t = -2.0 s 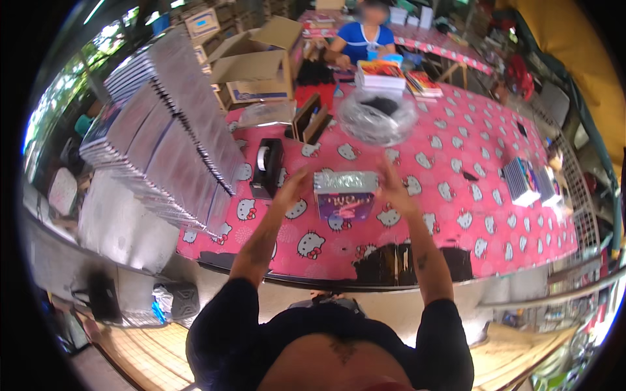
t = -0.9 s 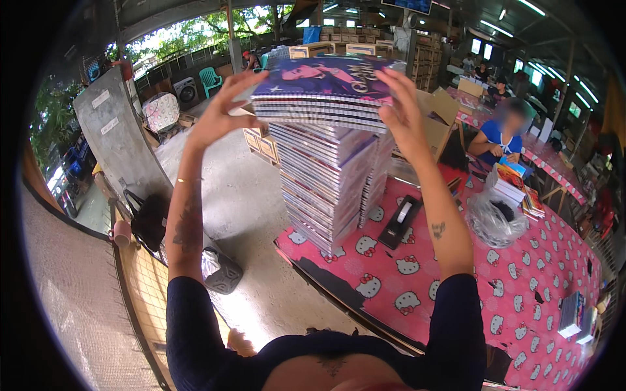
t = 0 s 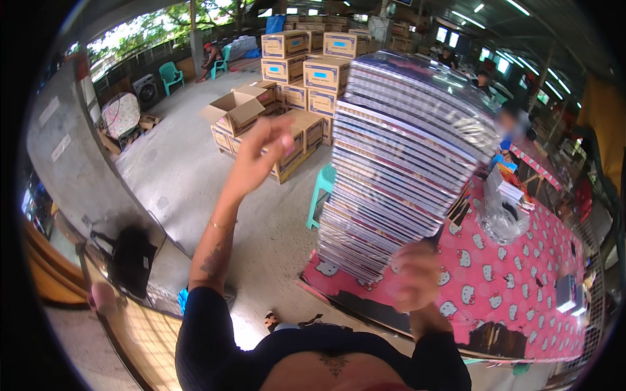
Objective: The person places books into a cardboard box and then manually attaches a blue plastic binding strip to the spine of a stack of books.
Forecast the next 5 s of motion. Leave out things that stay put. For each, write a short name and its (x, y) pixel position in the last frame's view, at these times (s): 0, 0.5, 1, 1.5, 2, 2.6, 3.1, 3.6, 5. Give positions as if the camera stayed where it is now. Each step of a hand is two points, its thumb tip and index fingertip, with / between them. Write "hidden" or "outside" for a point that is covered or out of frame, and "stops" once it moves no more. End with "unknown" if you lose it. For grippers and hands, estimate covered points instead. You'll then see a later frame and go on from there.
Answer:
left hand: (288, 140)/(290, 122) (226, 305)/(224, 308) (234, 260)/(234, 262) (253, 208)/(253, 209) (278, 180)/(278, 181) (322, 143)/(325, 143) (390, 89)/(394, 89) (396, 109)/(401, 107) (395, 111)/(401, 108)
right hand: (392, 294)/(398, 272) (256, 284)/(260, 277) (254, 237)/(257, 235) (296, 197)/(301, 198) (307, 186)/(313, 189) (384, 85)/(392, 84) (434, 118)/(431, 123) (444, 123)/(434, 135) (441, 135)/(442, 138)

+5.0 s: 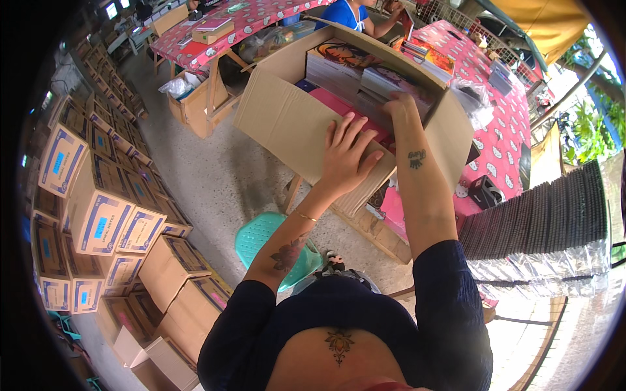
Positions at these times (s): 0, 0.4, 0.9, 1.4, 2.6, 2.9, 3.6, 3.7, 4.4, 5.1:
notebook stack with green and purple cover: (393, 86) (390, 86) (394, 85) (393, 85) (393, 84) (412, 77) (424, 105) (435, 102) (509, 128) (489, 161)
right hand: (392, 91)/(388, 91) (394, 95)/(390, 91) (395, 94)/(390, 92) (394, 93)/(388, 93) (406, 75)/(392, 91) (420, 66)/(410, 74) (469, 109)/(451, 99) (475, 107)/(449, 99) (521, 127)/(518, 128) (503, 140)/(513, 150)

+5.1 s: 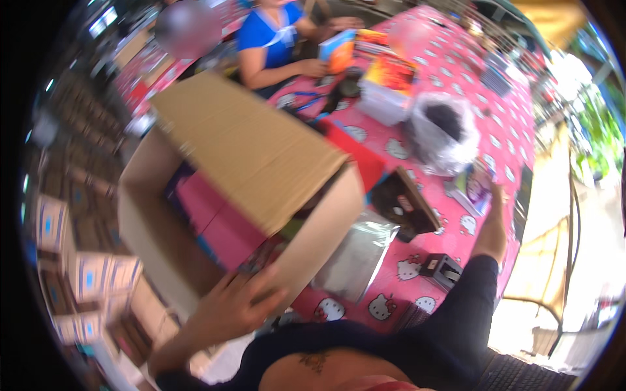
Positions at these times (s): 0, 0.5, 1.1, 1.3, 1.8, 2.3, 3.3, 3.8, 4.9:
notebook stack with green and purple cover: (472, 188) (458, 219) stops
notebook stack with green and purple cover: (263, 192) (263, 192) (288, 167) (284, 172) (278, 175) (280, 184) (117, 248) (124, 334) (450, 242)
open cardboard box: (240, 200) (219, 226) (203, 225) (206, 229) (207, 225) (211, 217) (203, 220) (203, 220) (226, 211)
left hand: (264, 313)/(283, 295) (271, 318)/(257, 296) (275, 320)/(260, 302) (272, 319)/(259, 303) (271, 318)/(260, 306) (272, 317)/(264, 307) (167, 291)/(179, 209) (125, 247)/(143, 227) (258, 324)/(252, 291)
right hand: (490, 167)/(504, 176) (236, 226)/(226, 216) (259, 190)/(252, 177) (255, 192)/(245, 177) (257, 193)/(254, 184) (258, 194)/(252, 184) (184, 228)/(169, 165) (169, 265)/(140, 240) (461, 237)/(449, 201)

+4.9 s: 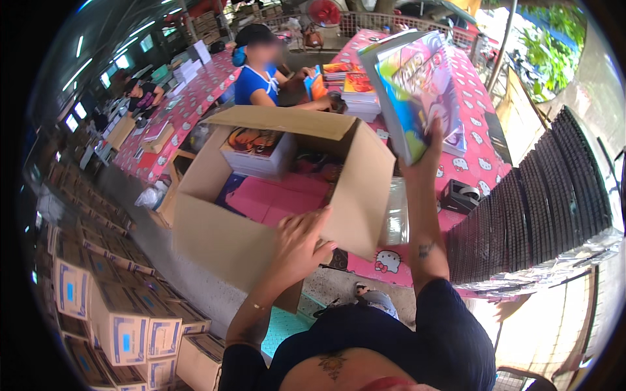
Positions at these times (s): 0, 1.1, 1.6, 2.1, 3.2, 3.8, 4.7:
notebook stack with green and purple cover: (413, 93) (447, 122) (366, 190) stops
left hand: (336, 245)/(327, 208) (345, 246)/(337, 211) (345, 239)/(333, 210) (346, 241)/(330, 231) stops
right hand: (436, 121)/(421, 111) (470, 108)/(471, 110) (279, 144)/(286, 126) (270, 124)/(281, 128) (270, 124)/(285, 136) (285, 132)/(287, 136) (286, 121)/(286, 133)

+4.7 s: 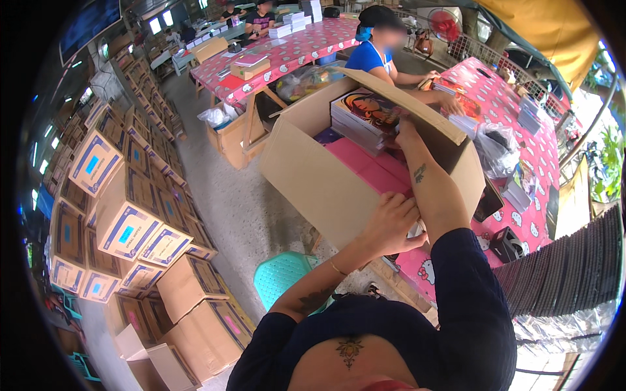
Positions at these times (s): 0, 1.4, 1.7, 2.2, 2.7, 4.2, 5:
notebook stack with orange portrait cover: (367, 111) (375, 107) (373, 100) (351, 129) (566, 121) (534, 166) (534, 166)
notebook stack with orange portrait cover: hidden hidden (371, 128) (371, 128) (371, 128) (371, 128) (386, 121)
left hand: (423, 234)/(418, 215) (416, 194)/(412, 177) (304, 97)/(320, 109) (341, 136)/(351, 122) (450, 202)/(442, 145) (439, 221)/(446, 197) (435, 235)/(439, 218)
right hand: (402, 105)/(395, 116) (392, 95)/(391, 96) (418, 92)/(404, 91) (525, 151)/(462, 97) (558, 132)/(540, 102) (497, 138)/(469, 129) (392, 117)/(390, 123)

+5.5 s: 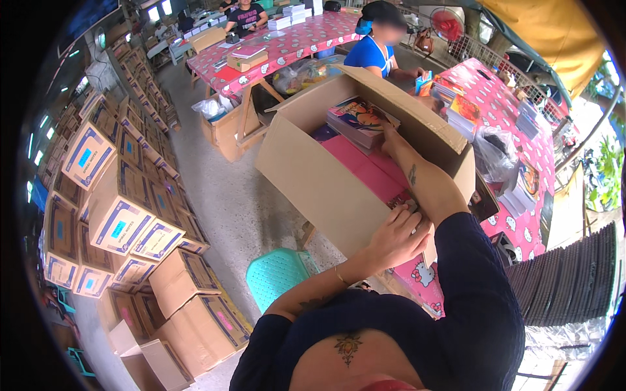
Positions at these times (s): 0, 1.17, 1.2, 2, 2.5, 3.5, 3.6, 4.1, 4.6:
notebook stack with orange portrait cover: (362, 120) (343, 126) (341, 126) (345, 125) (337, 126) (407, 56) (448, 53) (539, 140) (520, 164)
open cardboard box: (364, 161) (348, 170) (346, 170) (350, 166) (343, 165) (352, 161) (360, 162) (374, 167) (368, 174)
left hand: (422, 235)/(425, 220) (410, 234)/(413, 221) (410, 234)/(412, 220) (411, 238)/(414, 221) (408, 235)/(411, 219) (412, 229)/(416, 210) (410, 229)/(415, 210) (404, 230)/(412, 212) (395, 233)/(399, 217)
right hand: (374, 116)/(371, 121) (361, 119)/(356, 127) (359, 119)/(354, 127) (362, 125)/(362, 133) (365, 119)/(361, 130) (453, 72)/(436, 67) (490, 81)/(475, 72) (542, 152)/(537, 165) (530, 169)/(520, 177)

